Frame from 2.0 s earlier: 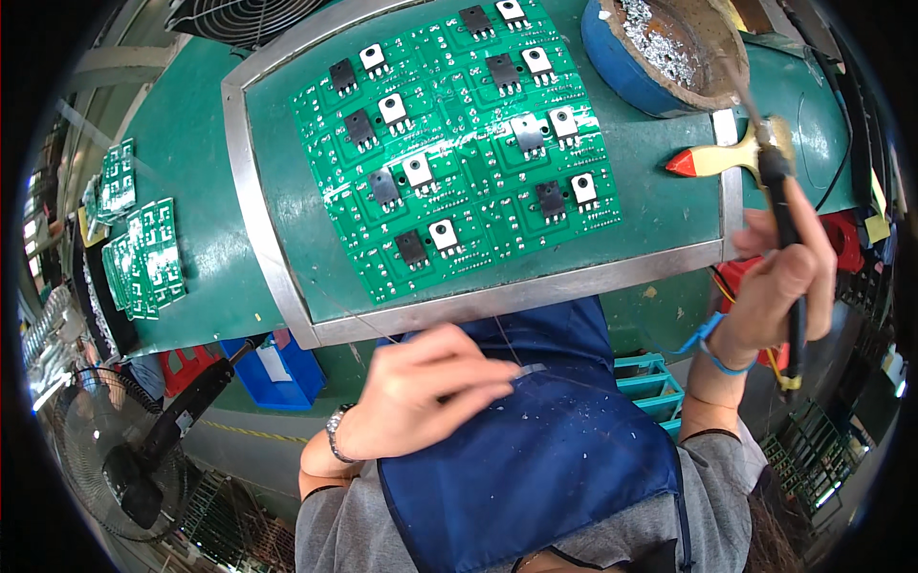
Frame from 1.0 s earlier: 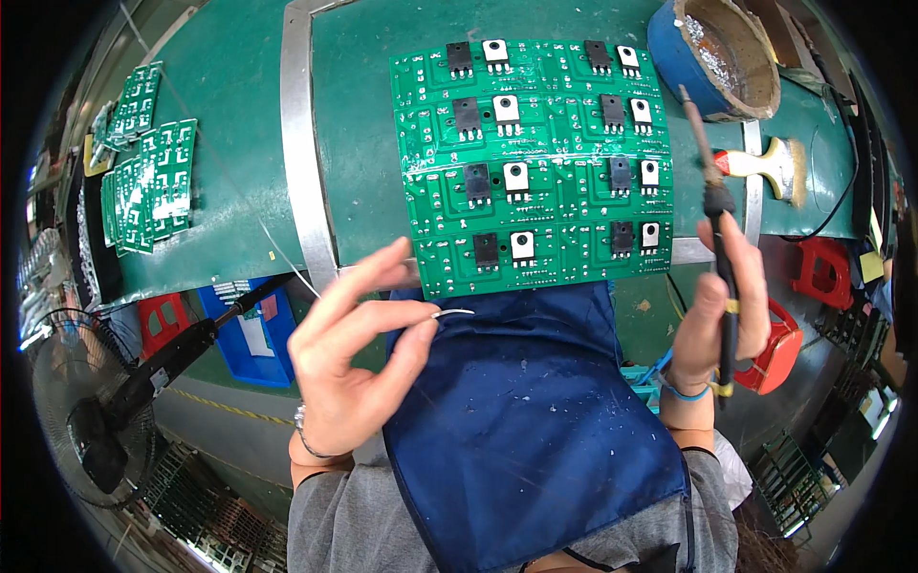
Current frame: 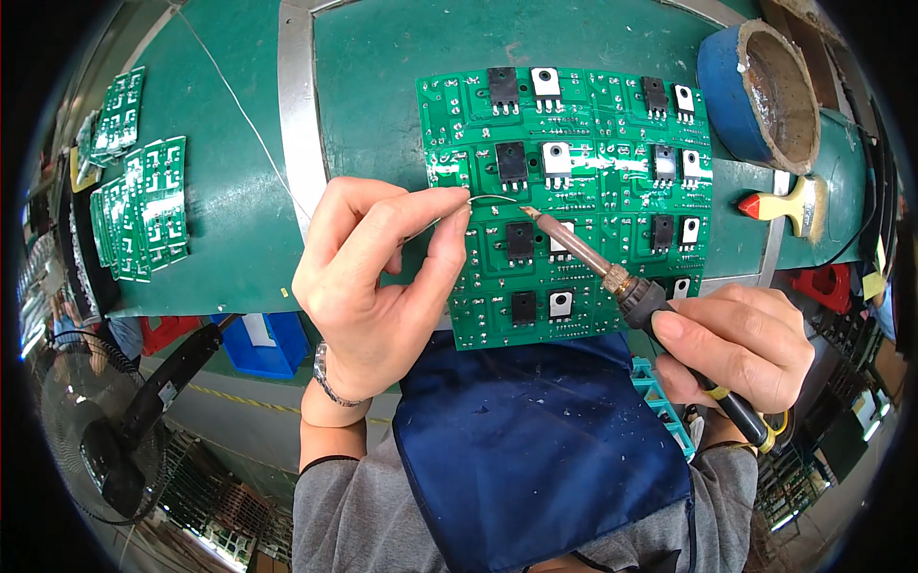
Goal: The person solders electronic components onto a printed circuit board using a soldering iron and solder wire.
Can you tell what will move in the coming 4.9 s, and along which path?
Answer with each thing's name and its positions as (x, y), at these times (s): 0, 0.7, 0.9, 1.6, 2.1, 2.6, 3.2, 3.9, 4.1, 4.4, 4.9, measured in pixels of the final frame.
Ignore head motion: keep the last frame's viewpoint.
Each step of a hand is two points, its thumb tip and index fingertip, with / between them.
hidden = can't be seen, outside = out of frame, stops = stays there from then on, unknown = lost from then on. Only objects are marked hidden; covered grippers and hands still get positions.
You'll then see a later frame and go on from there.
soldering iron with black handle: (643, 302) (629, 286) (629, 284) (631, 288) (628, 287) (630, 289) (629, 286) (637, 289) (658, 300) (686, 304) (687, 310)
thin silver solder wire: (308, 219) (309, 216) (301, 214) (321, 179) (334, 176) (336, 179) (325, 143) (328, 128) (323, 136) (325, 134) (324, 93)
left hand: (450, 217)/(454, 191) (452, 215)/(459, 188) (446, 216)/(450, 187) (455, 189)/(461, 165) (466, 173)/(476, 149) (470, 177)/(477, 150) (486, 167)/(490, 129) (494, 173)/(502, 133) (495, 176)/(502, 137) (495, 173)/(505, 132) (469, 157)/(469, 135)
right hand: (647, 359)/(659, 321) (641, 321)/(645, 301) (643, 324)/(646, 302) (642, 332)/(646, 307) (638, 336)/(645, 305) (640, 335)/(645, 307) (641, 337)/(645, 306) (646, 338)/(653, 308) (659, 351)/(675, 317) (681, 364)/(716, 318) (679, 367)/(716, 318)

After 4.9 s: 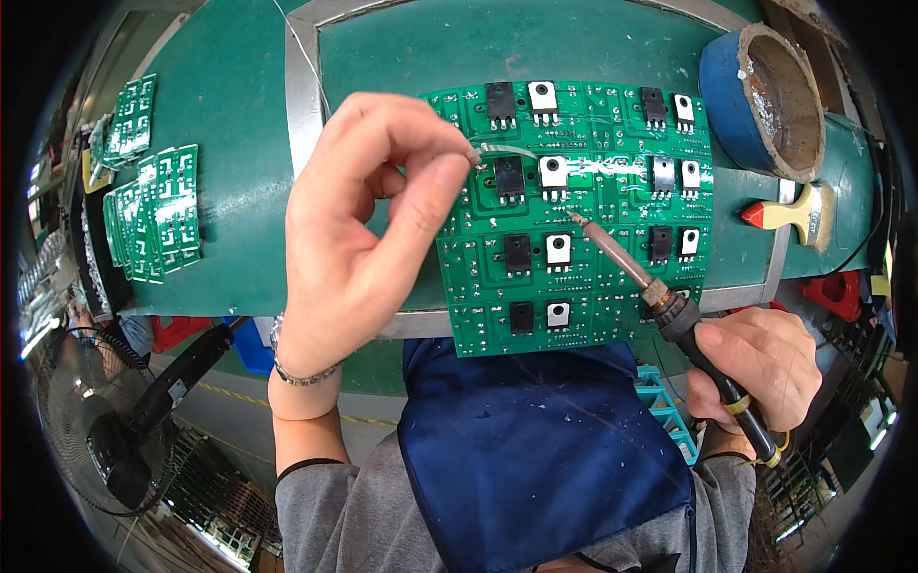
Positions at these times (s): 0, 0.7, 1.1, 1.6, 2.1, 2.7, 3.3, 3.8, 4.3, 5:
soldering iron with black handle: (677, 318) (654, 297) (647, 295) (646, 293) (657, 298) (714, 311) (734, 296) (730, 290) stops
thin silver solder wire: (327, 115) (348, 203) (355, 215) (361, 218) (329, 169) (348, 177) (464, 180) (471, 178) (478, 176) (462, 114)
left hand: (464, 172)/(464, 152) (485, 221)/(501, 198) (496, 226)/(506, 202) (501, 225)/(507, 203) (459, 208)/(470, 173) (488, 213)/(512, 185) (586, 224)/(620, 204) (588, 220)/(619, 203) (593, 221)/(623, 202) (580, 196)/(615, 171)
right hand: (670, 374)/(704, 326) (659, 340)/(674, 311) (660, 333)/(671, 317) (661, 332)/(671, 316) (663, 332)/(674, 316) (709, 365)/(742, 328) (732, 338)/(756, 306) (731, 333)/(751, 300) unknown

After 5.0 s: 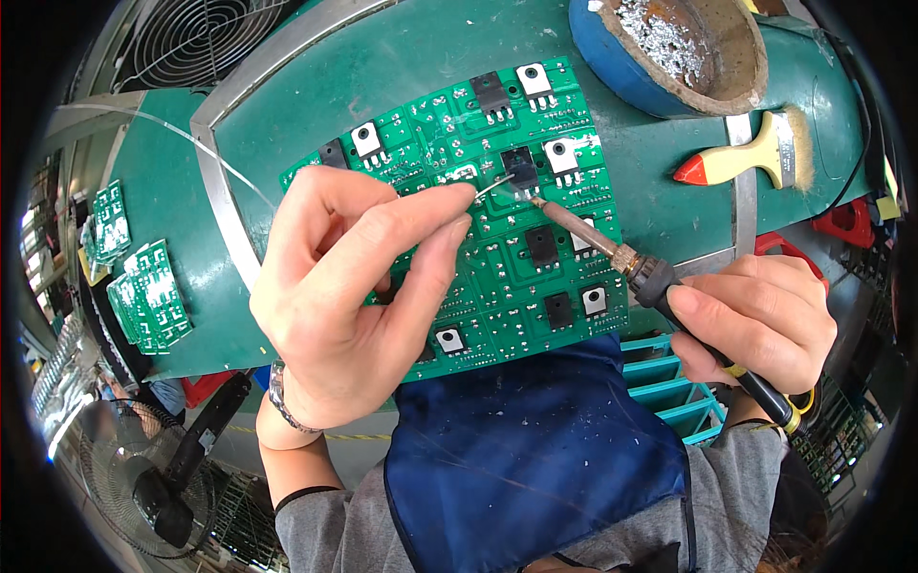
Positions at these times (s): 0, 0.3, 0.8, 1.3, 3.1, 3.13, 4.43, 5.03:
soldering iron with black handle: (651, 281) (693, 288) (683, 272) (681, 270) (757, 268) (769, 257) (489, 256) (468, 243)
thin silver solder wire: (275, 206) (326, 216) (338, 216) (344, 210) (342, 165) (339, 167) (195, 237) (203, 239)
left hand: (433, 226)/(449, 193) (478, 231)/(507, 201) (491, 228)/(518, 201) (494, 224)/(521, 199) (505, 161)/(533, 140) (505, 160)/(533, 140) (299, 213)/(291, 194) (307, 213)/(300, 194)
right hand: (669, 331)/(680, 294) (697, 353)/(719, 302) (696, 328)/(710, 288) (695, 324)/(706, 282) (745, 341)/(781, 289) (760, 325)/(799, 274) (500, 368)/(528, 270) (512, 301)/(460, 252)

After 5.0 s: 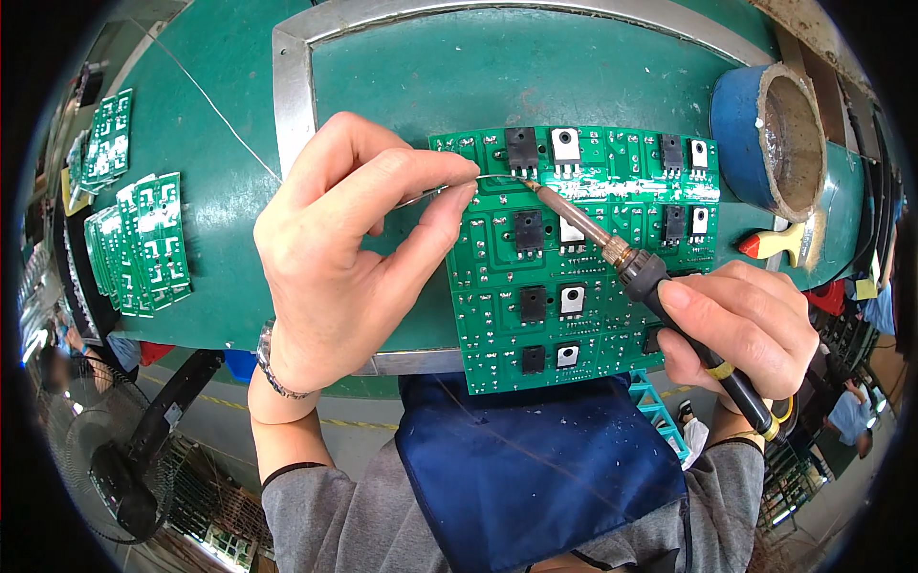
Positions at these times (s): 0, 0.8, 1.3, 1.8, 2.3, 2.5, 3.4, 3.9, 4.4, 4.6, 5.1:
soldering iron with black handle: (643, 275) (641, 272) (638, 272) (677, 296) (691, 329) (689, 342) (635, 346) (629, 343) (631, 344) (652, 360) (676, 381)
thin silver solder wire: (280, 182) (274, 131) (299, 108) (302, 116) (305, 123) (308, 120) (310, 168) (317, 180) (316, 186) (312, 186) (299, 191)
left hand: (440, 189)/(457, 168) (453, 156)/(460, 120) (500, 156)/(498, 119) (500, 157)/(499, 124) (503, 150)/(502, 117) (505, 146)/(501, 111) (502, 220)/(501, 113) (506, 224)/(500, 118) (504, 220)/(496, 123) (505, 219)/(497, 120) (507, 223)/(496, 112)
right hand: (652, 328)/(666, 288) (654, 318)/(663, 288) (653, 313)/(663, 287) (675, 354)/(706, 312) (684, 387)/(719, 345) (680, 397)/(716, 359) (641, 387)/(657, 360) (639, 380)/(652, 362) (645, 378)/(655, 361) (654, 405)/(676, 374) (669, 438)/(699, 396)

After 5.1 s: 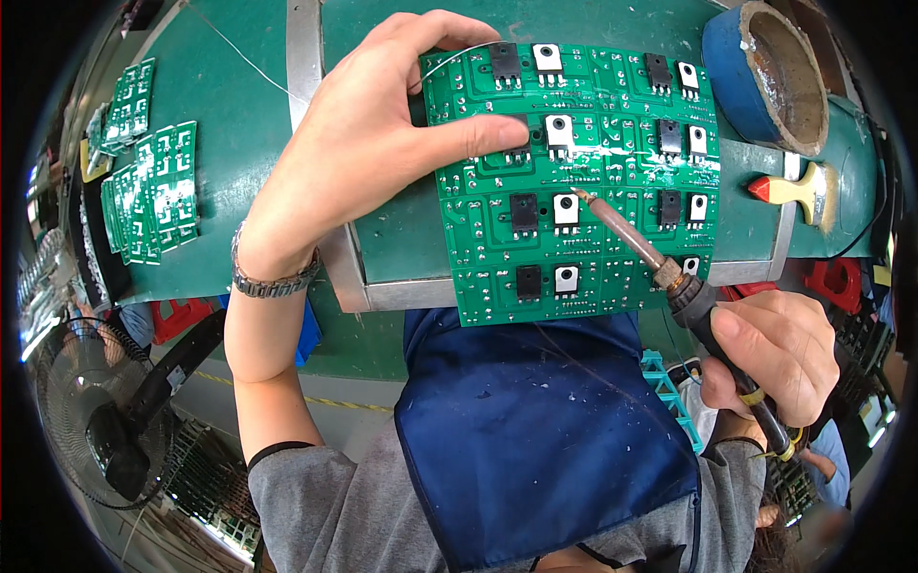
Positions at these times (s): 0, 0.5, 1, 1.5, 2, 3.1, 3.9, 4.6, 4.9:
soldering iron with black handle: (691, 301) (634, 324) (627, 324) (686, 327) (830, 211) (679, 175) (676, 175) (669, 177) (677, 182)
thin silver solder wire: (307, 102) (301, 140) (324, 147) (329, 140) (272, 61) (325, 83) (322, 76) (333, 83) (344, 82)
left hand: (504, 136)/(492, 38) (512, 206)/(473, 19) (511, 203)/(475, 35) (508, 207)/(467, 41) (431, 78)/(431, 44) (475, 107)/(505, 78) (473, 104)/(504, 75) (477, 108)/(509, 77) (489, 110)/(518, 82)
right hand: (688, 374)/(719, 318) (641, 364)/(655, 341) (639, 362)/(648, 341) (691, 366)/(716, 334) (841, 241)/(848, 219) (692, 236)/(706, 183) stops

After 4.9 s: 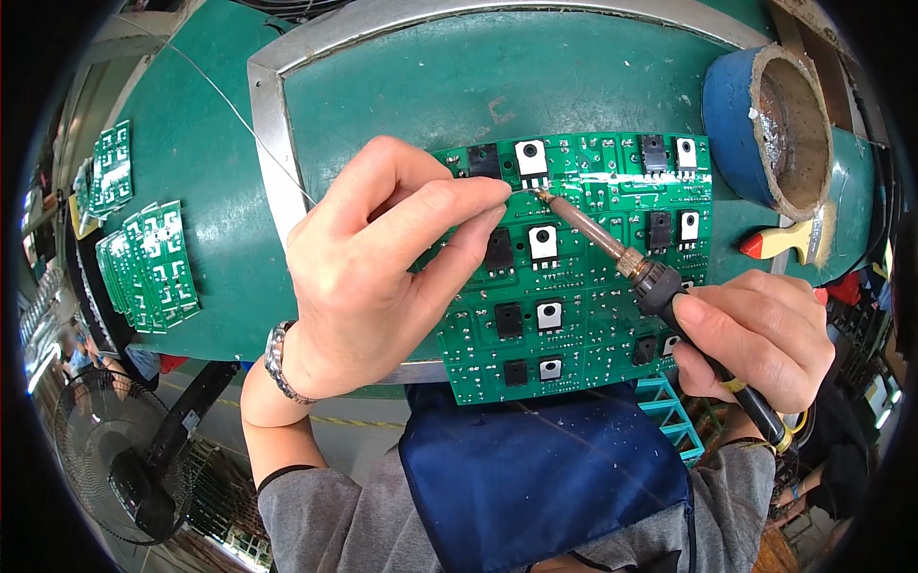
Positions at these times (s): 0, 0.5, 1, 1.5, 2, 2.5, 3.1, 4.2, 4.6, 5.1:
soldering iron with black handle: (657, 288) (660, 289) (676, 300) (763, 292) (743, 277) (740, 271) (738, 271) (772, 311) (791, 316) (721, 323)
thin silver solder wire: (314, 203) (231, 159) (236, 153) (337, 142) (413, 151) (419, 150) (394, 89) (425, 77) (409, 127) (397, 221)
large green circuit board with transistors: (571, 274) (571, 274) (571, 274) (571, 274) (571, 274) (571, 274) (571, 274) (574, 272) (557, 312) (561, 314)
left hand: (467, 212)/(494, 188) (382, 170)/(402, 136) (382, 162)/(395, 133) (537, 186)/(576, 158) (572, 193)/(615, 174) (572, 192)/(616, 171) (601, 150)/(619, 104) (611, 154)/(599, 127) (592, 191)/(593, 159) (553, 254)/(587, 235)
right hand: (666, 338)/(680, 301) (665, 341)/(682, 304) (679, 361)/(705, 319) (755, 361)/(788, 304) (742, 348)/(765, 293) (739, 317)/(763, 282) (741, 322)/(760, 287) (759, 367)/(795, 327) (773, 385)/(812, 330) (723, 366)/(745, 334)

